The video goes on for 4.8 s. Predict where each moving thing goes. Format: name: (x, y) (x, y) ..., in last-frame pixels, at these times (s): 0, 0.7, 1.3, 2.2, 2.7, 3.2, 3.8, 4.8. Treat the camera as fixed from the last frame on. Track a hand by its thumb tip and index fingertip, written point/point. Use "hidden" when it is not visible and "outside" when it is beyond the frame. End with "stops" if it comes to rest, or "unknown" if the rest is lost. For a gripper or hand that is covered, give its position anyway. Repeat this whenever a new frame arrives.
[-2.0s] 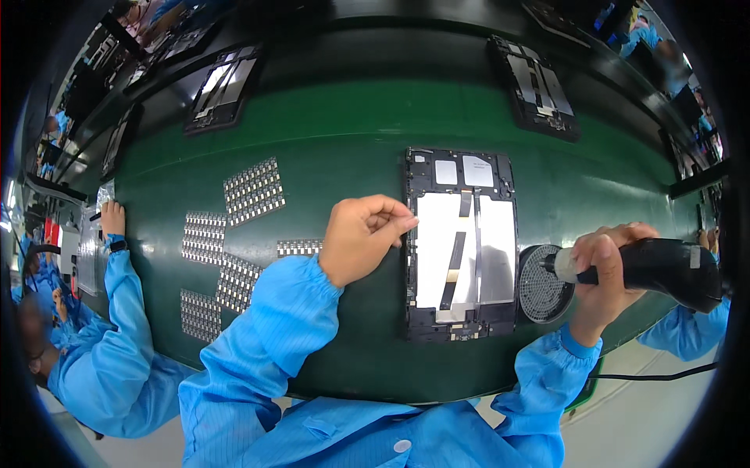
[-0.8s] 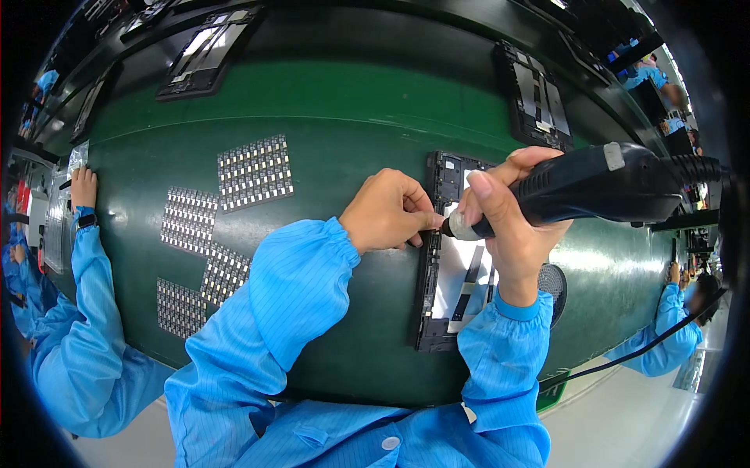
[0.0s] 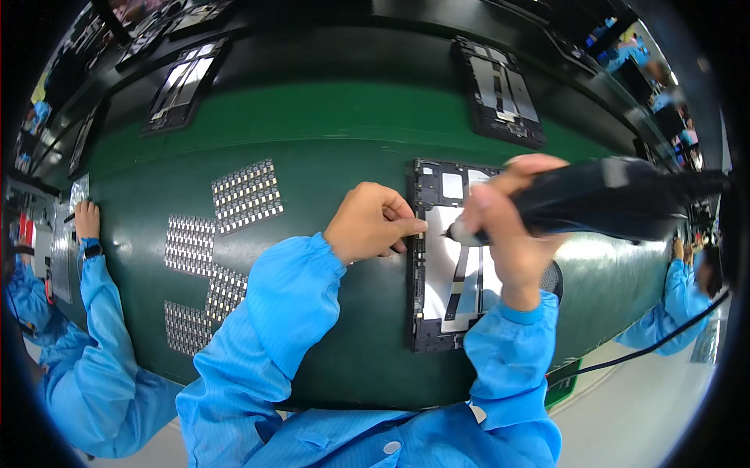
black electric screwdriver: (574, 201) (629, 251) (624, 248) (585, 220) (566, 210) (580, 241) (589, 246) (542, 222)
left hand: (421, 226)/(409, 229) (400, 222)/(389, 222) (397, 222)/(387, 222) (415, 241)/(410, 244) (420, 242)/(414, 246) (438, 268)/(446, 249) (440, 263)/(441, 248) (410, 226)/(411, 218)
right hand: (476, 191)/(518, 156) (591, 229)/(606, 228) (581, 226)/(596, 224) (512, 206)/(551, 184) (494, 198)/(527, 179) (496, 227)/(540, 203) (507, 228)/(553, 202) (438, 219)/(480, 193)

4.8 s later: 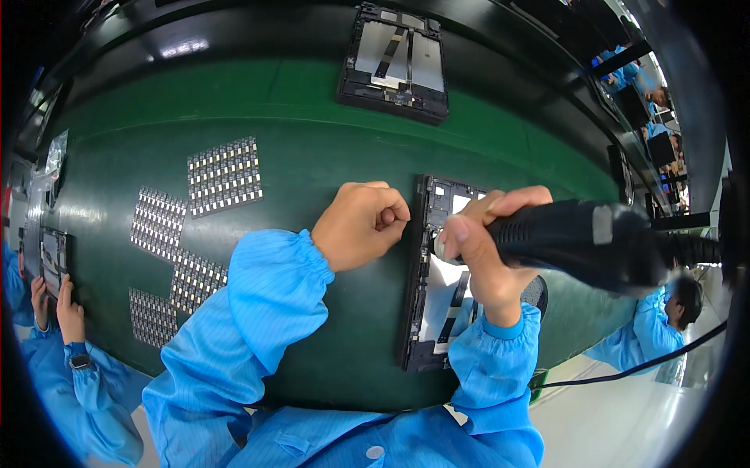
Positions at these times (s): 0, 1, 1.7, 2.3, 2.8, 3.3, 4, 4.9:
black electric screwdriver: (560, 240) (544, 210) (599, 355) (603, 349) (547, 273) (519, 275) (558, 277) (558, 277)
open tablet with silver interior: (452, 274) (452, 274) (452, 274) (485, 295) (527, 100) (537, 103) stops
open tablet with silver interior: (396, 64) (396, 64) (396, 64) (396, 64) (396, 64) (331, 29) (534, 269) (443, 321)
left hand: (402, 226)/(404, 218) (374, 326)/(376, 319) (372, 361)/(379, 358) (412, 380)/(429, 368) (435, 147)/(444, 121) (248, 104)/(282, 59) (366, 303)/(412, 270) (338, 241)/(332, 206)
right hand: (448, 224)/(497, 201) (454, 210)/(491, 182) (559, 341)/(586, 320) (552, 344)/(583, 315) (494, 283)/(522, 252) (480, 279)/(498, 262) (518, 270)/(542, 255) (523, 271)/(546, 255)

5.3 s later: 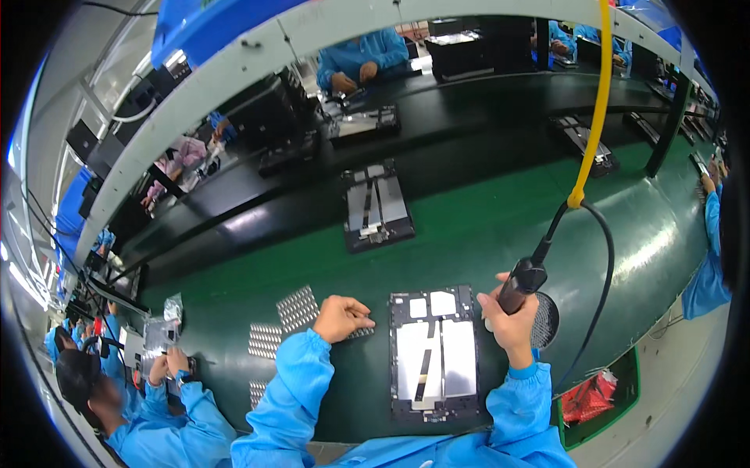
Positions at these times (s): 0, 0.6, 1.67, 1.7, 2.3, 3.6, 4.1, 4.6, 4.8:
black electric screwdriver: (520, 284) (565, 276) (577, 247) (577, 248) (573, 250) (430, 307) (432, 303) (427, 311) (428, 331)
narrow strip of small circuit boards: (361, 332) (345, 332) stops
left hand: (371, 324)/(365, 314) (412, 354)/(405, 356) (439, 371)/(437, 370) (439, 371)/(437, 370) (438, 372)/(434, 370) (412, 342)/(406, 342) stops
right hand: (479, 298)/(498, 279) (506, 284)/(530, 265) (533, 252)/(548, 245) (532, 251)/(548, 245) (529, 254)/(544, 244) (385, 326)/(398, 297) (384, 322)/(398, 298) (382, 331)/(395, 307) (383, 340)/(393, 323)

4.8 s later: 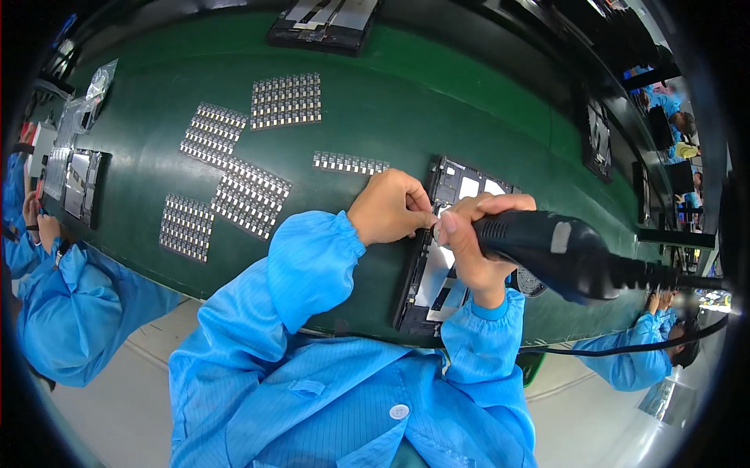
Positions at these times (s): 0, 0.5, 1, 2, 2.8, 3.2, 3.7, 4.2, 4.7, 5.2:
black electric screwdriver: (537, 246) (593, 271) (619, 253) (614, 248) (624, 261) (618, 253) (617, 251) (612, 250) (575, 221) (580, 211)
left hand: (426, 218)/(422, 216) (419, 220)/(408, 213) (415, 218)/(403, 212) (413, 218)/(403, 210) (418, 225)/(408, 219) (413, 222)/(403, 215) (411, 220)/(401, 213) (427, 225)/(428, 213) (433, 238)/(440, 223) (428, 238)/(422, 205)
right hand: (446, 214)/(487, 203) (519, 225)/(565, 206) (593, 222)/(606, 225) (587, 217)/(599, 220) (606, 231)/(619, 235) (593, 221)/(607, 226) (592, 220)/(605, 224) (574, 220)/(603, 212) (494, 197)/(536, 174) (496, 182)/(537, 165)

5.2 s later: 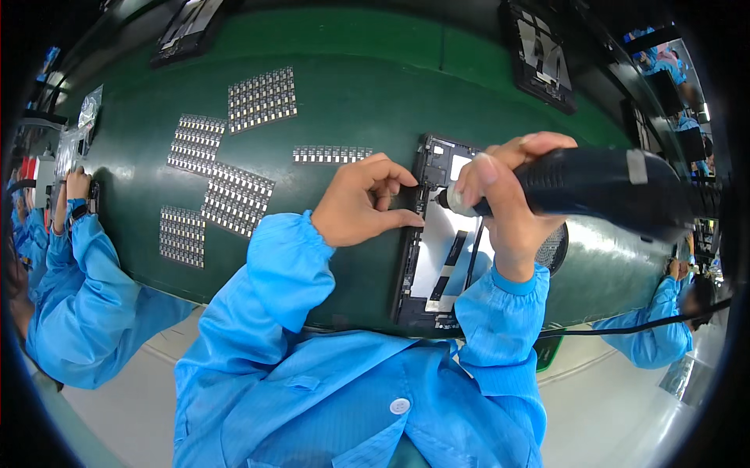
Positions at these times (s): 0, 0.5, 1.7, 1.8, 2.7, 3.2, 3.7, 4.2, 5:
black electric screwdriver: (580, 187) (557, 166) (553, 167) (552, 166) (590, 209) (594, 308) (606, 348) (502, 187) (506, 195)
open tablet with silver interior: (448, 234) (448, 234) (448, 234) (448, 234) (448, 234) (460, 235) (454, 226) outside outside
open tablet with silver interior: (539, 56) (539, 56) (539, 56) (539, 56) (539, 56) (539, 56) (539, 56) (539, 56) (427, 12)
left hand: (419, 225)/(410, 191) (413, 219)/(422, 195) (393, 193)/(405, 181) (393, 194)/(404, 181) (399, 196)/(408, 183) (430, 348)/(444, 336) (411, 312)/(438, 296) (271, 27)/outside (405, 49)/(438, 25)
right hand: (476, 159)/(523, 135) (462, 152)/(504, 121) (453, 153)/(495, 125) (452, 153)/(494, 125) (517, 162)/(566, 149) (555, 336)/(554, 303) (553, 383)/(553, 373) (465, 229)/(488, 192) (489, 232)/(499, 194)

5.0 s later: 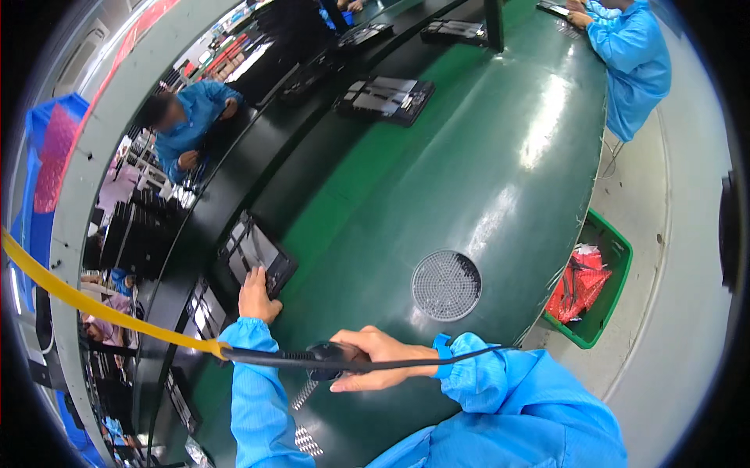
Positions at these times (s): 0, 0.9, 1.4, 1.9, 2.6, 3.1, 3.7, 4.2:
black electric screwdriver: (332, 359) (402, 269) (395, 255) (413, 246) (413, 266) (384, 214) (424, 233) (412, 231)
open tablet with silver interior: (258, 255) (342, 358) (362, 352) stops
narrow strip of small circuit boards: (305, 393) (305, 393) (316, 382) (347, 383) (322, 390) stops
left hand: (272, 300)/(262, 268) (392, 409)/(373, 397) (309, 400)/(298, 400) (324, 407)/(318, 401) (306, 411)/(298, 414) (385, 390)/(377, 393) (399, 387)/(391, 391) (403, 389)/(395, 386)
right hand: (338, 390)/(332, 360) (367, 301)/(368, 274) (369, 285)/(374, 259) (387, 272)/(390, 245) (368, 298)/(375, 264) (349, 251)/(353, 226) (380, 269)/(387, 245) (372, 272)/(379, 250)

